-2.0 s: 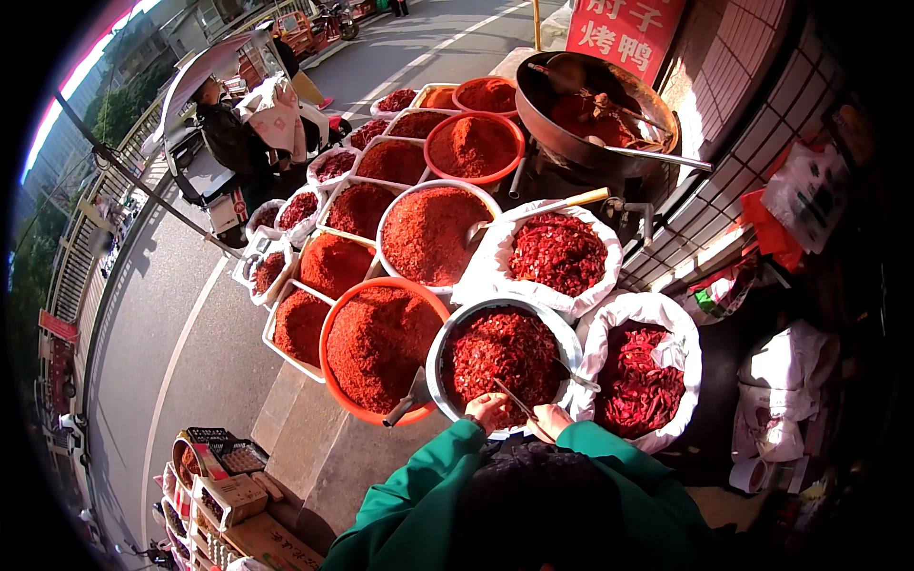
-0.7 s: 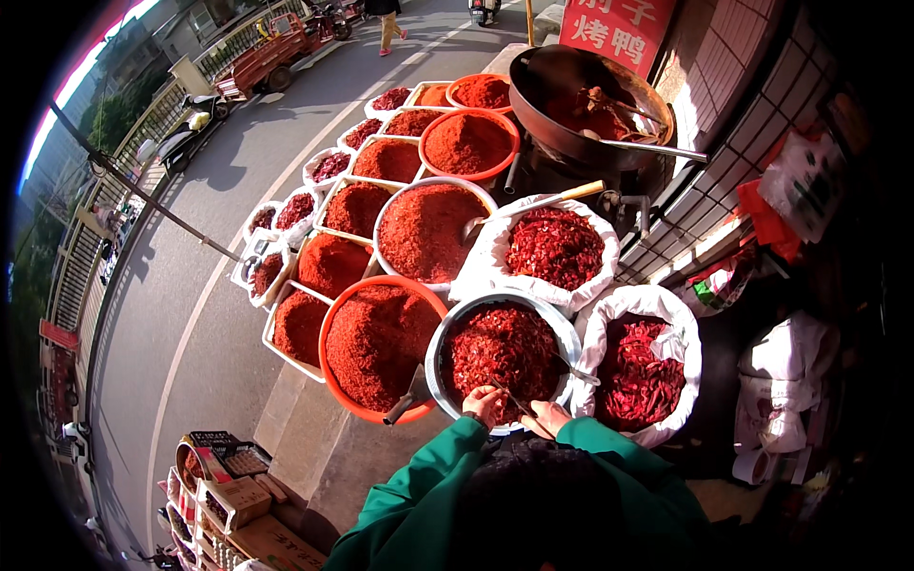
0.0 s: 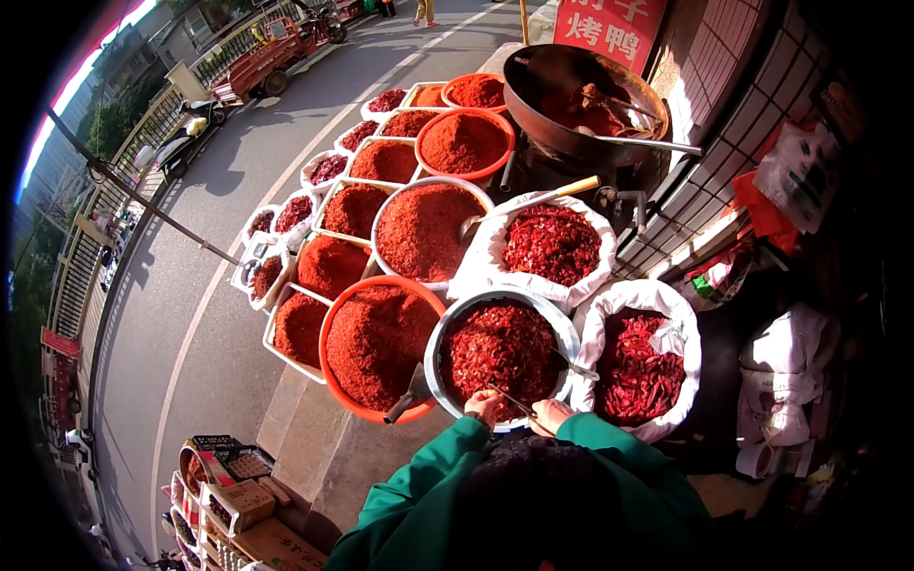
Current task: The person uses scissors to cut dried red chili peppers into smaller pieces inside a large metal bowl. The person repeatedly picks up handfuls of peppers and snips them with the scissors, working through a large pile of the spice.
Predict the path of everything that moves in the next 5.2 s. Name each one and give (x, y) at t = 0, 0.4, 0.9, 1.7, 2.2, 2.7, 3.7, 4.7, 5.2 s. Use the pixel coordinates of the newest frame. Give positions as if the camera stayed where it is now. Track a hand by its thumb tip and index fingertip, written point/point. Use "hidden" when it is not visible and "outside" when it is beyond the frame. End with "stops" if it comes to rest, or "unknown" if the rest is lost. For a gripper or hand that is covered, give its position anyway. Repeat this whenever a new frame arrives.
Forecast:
metal scissors: (527, 411) (521, 408) (526, 410) (521, 400) (551, 403) (557, 403) (561, 398) (527, 399) (527, 405)
left hand: (500, 394)/(495, 392) (502, 396)/(496, 393) (491, 389)/(488, 386) (493, 389)/(488, 386) (461, 347)/(442, 332) (473, 354)/(469, 345) (478, 332)/(477, 323) (504, 393)/(510, 396) (506, 397)/(509, 400)
right hand: (531, 418)/(540, 417) (526, 416)/(535, 415) (525, 414)/(536, 412) (526, 411)/(537, 411) (550, 419)/(559, 423) (556, 421)/(564, 426) (558, 414)/(566, 420) (534, 409)/(544, 402) (535, 413)/(544, 410)

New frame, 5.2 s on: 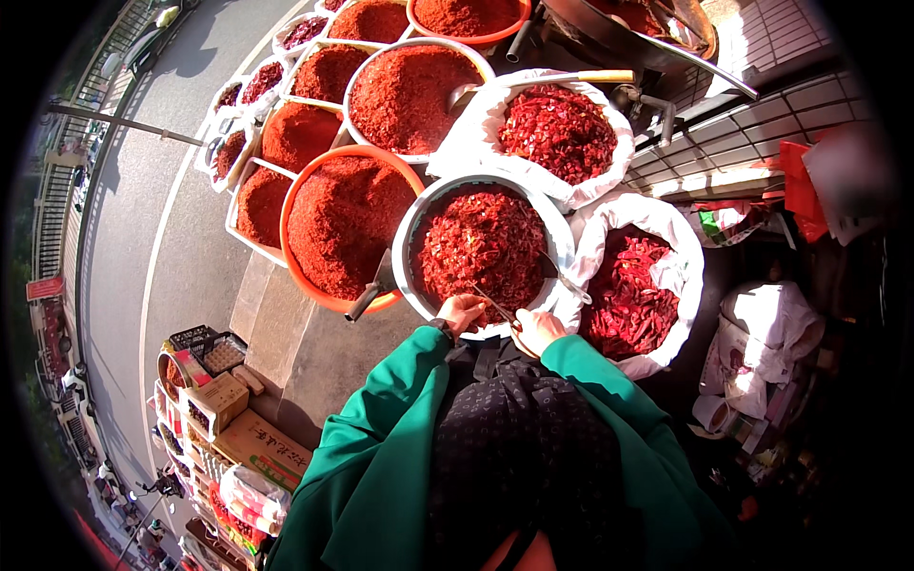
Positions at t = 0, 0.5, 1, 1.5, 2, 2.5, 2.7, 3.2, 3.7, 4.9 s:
handful of dried red chili pieces: (481, 303) (444, 283) (476, 296) (452, 277) (433, 261) (472, 284) (480, 290) (482, 303) (484, 301) (466, 300)
left hand: (484, 302)/(487, 305) (442, 270)/(439, 278) (476, 293)/(476, 296) (451, 276)/(431, 266) (435, 261)/(428, 254) (469, 283)/(469, 280) (479, 289)/(477, 288) (482, 301)/(476, 299) (485, 298)/(481, 295) (466, 298)/(468, 299)

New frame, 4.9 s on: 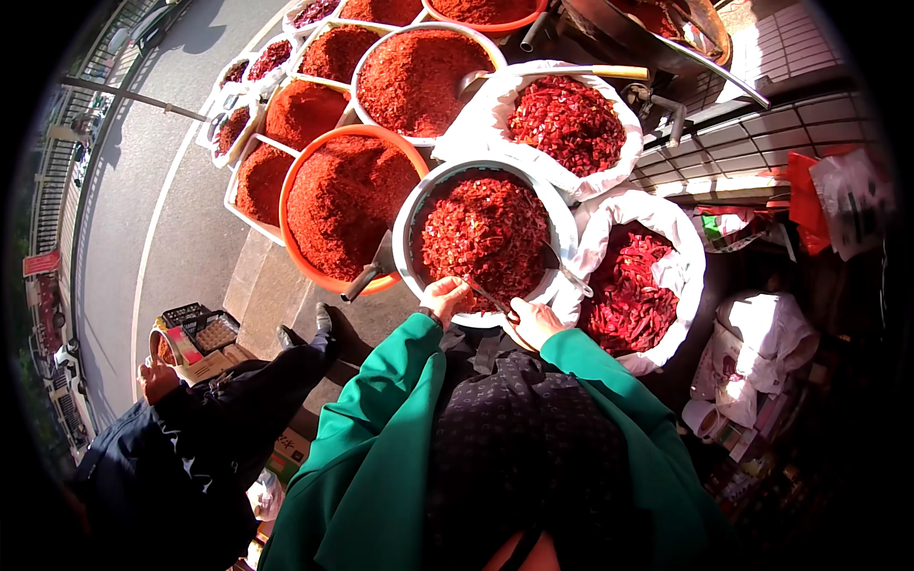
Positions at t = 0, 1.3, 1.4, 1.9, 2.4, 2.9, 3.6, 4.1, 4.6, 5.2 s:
metal scissors: (504, 308) (532, 298) (539, 302) (562, 300) (564, 307) (522, 300) (522, 298) (574, 309) (556, 309) (515, 307)
handful of dried red chili pieces: (466, 285) hidden hidden hidden (509, 221) (497, 270) (466, 260) (486, 253) (505, 246) (492, 286)
left hand: (465, 284)/(467, 285) (449, 239)/(431, 221) (462, 247)/(450, 223) (517, 209)/(529, 199) (507, 222)/(511, 224) (496, 272)/(498, 270) (469, 266)/(468, 258) (532, 240)/(540, 221) (501, 255)/(505, 249) (490, 288)/(493, 286)
right hand: (507, 321)/(521, 315) (533, 316)/(542, 318) (536, 317)/(544, 320) (556, 323)/(563, 329) (558, 322)/(564, 326) (524, 314)/(536, 309) (521, 312)/(532, 313) (568, 320)/(572, 319) (551, 318)/(556, 324) (515, 315)/(526, 312)

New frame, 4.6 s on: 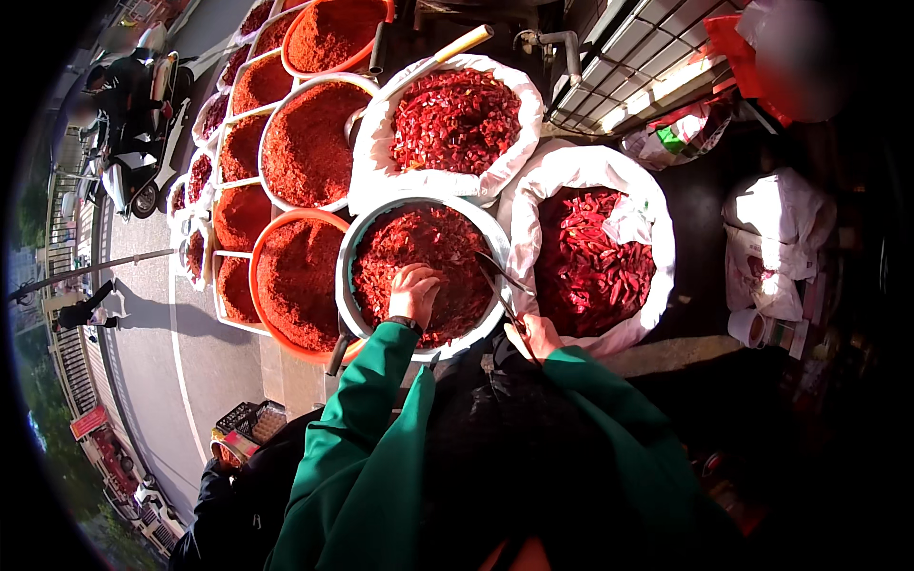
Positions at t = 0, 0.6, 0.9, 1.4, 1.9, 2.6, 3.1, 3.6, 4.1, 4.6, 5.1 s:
metal scissors: (511, 315) (465, 333) (460, 333) (514, 304) (524, 309) (497, 316) (466, 328) (483, 321) (502, 315) (512, 318) (479, 326)
handful of dried red chili pieces: (436, 277) (437, 321) (431, 323) hidden hidden (405, 282) (439, 318) (442, 308) (444, 298) (447, 289) (452, 315)
left hand: (436, 287)/(436, 280) (435, 324)/(439, 321) (433, 326)/(436, 320) (442, 290)/(437, 268) (466, 304)/(467, 302) (411, 289)/(407, 284) (439, 318)/(445, 319) (416, 299)/(405, 291) (421, 289)/(418, 279) (454, 295)/(451, 291) (452, 315)/(455, 314)
right hand: (508, 327)/(518, 330) (467, 342)/(479, 333) (466, 343)/(478, 337) (507, 314)/(514, 317) (518, 322)/(527, 328) (494, 330)/(502, 327) (474, 344)/(486, 333) (486, 333)/(496, 329) (500, 327)/(510, 326) (507, 328)/(519, 329) (483, 337)/(493, 334)

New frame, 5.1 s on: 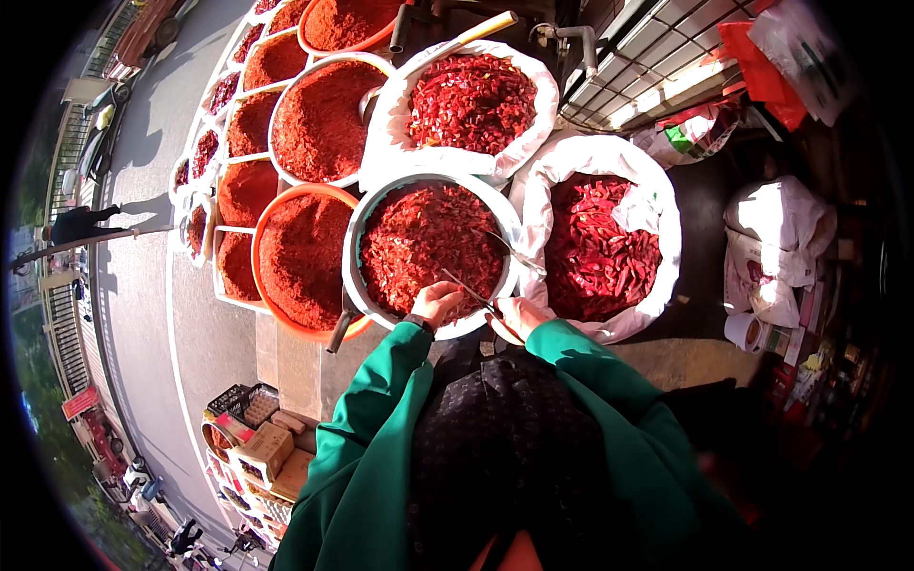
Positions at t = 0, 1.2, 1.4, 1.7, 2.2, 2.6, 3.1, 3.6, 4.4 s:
metal scissors: (487, 305) (478, 318) (480, 311) (505, 286) (524, 297) (526, 299) (518, 299) (528, 307) (510, 292)
handful of dried red chili pieces: (460, 293) (450, 306) (445, 300) hidden hidden hidden hidden (460, 216) (402, 276)
left hand: (460, 293)/(463, 293) (449, 304)/(451, 306) (446, 300)/(449, 300) (418, 263)/(417, 263) (440, 207)/(432, 187) (443, 233)/(448, 216) (449, 251)/(455, 226) (460, 226)/(462, 226) (410, 275)/(406, 268)
right hand: (491, 317)/(500, 314) (491, 327)/(497, 320) (492, 323)/(500, 317) (506, 297)/(515, 300) (524, 313)/(536, 317) (524, 312)/(537, 316) (519, 314)/(528, 319) (527, 319)/(539, 323) (506, 311)/(517, 315)

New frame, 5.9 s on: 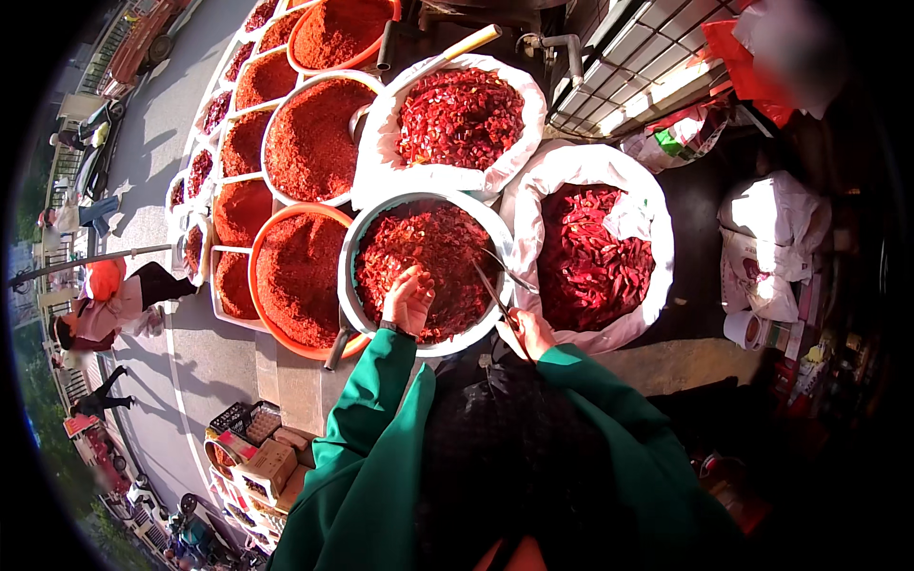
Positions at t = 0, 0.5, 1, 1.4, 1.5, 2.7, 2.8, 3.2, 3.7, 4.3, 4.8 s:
metal scissors: (503, 310) (488, 318) (511, 316) (538, 317) (540, 318) (469, 322) (467, 321) (479, 306) (477, 315) (469, 319) (467, 314)
handful of dried red chili pieces: (420, 283) (414, 294) (437, 265) hidden hidden (445, 316) (443, 316) (407, 307) (415, 302) (432, 310) (424, 299)
left hand: (413, 277)/(418, 269) (399, 297)/(406, 281) (436, 275)/(444, 266) (462, 233)/(469, 228) (461, 232)/(466, 228) (447, 313)/(446, 314) (445, 314)/(444, 315) (414, 305)/(405, 297) (415, 294)/(415, 296) (439, 307)/(438, 307) (429, 299)/(426, 297)
right hand: (501, 324)/(507, 327) (486, 333)/(496, 330) (505, 330)/(515, 333) (531, 334)/(542, 332) (534, 334)/(544, 332) (477, 337)/(490, 329) (475, 337)/(488, 329) (477, 322)/(492, 321) (479, 331)/(495, 329) (475, 331)/(489, 326) (473, 328)/(489, 325)

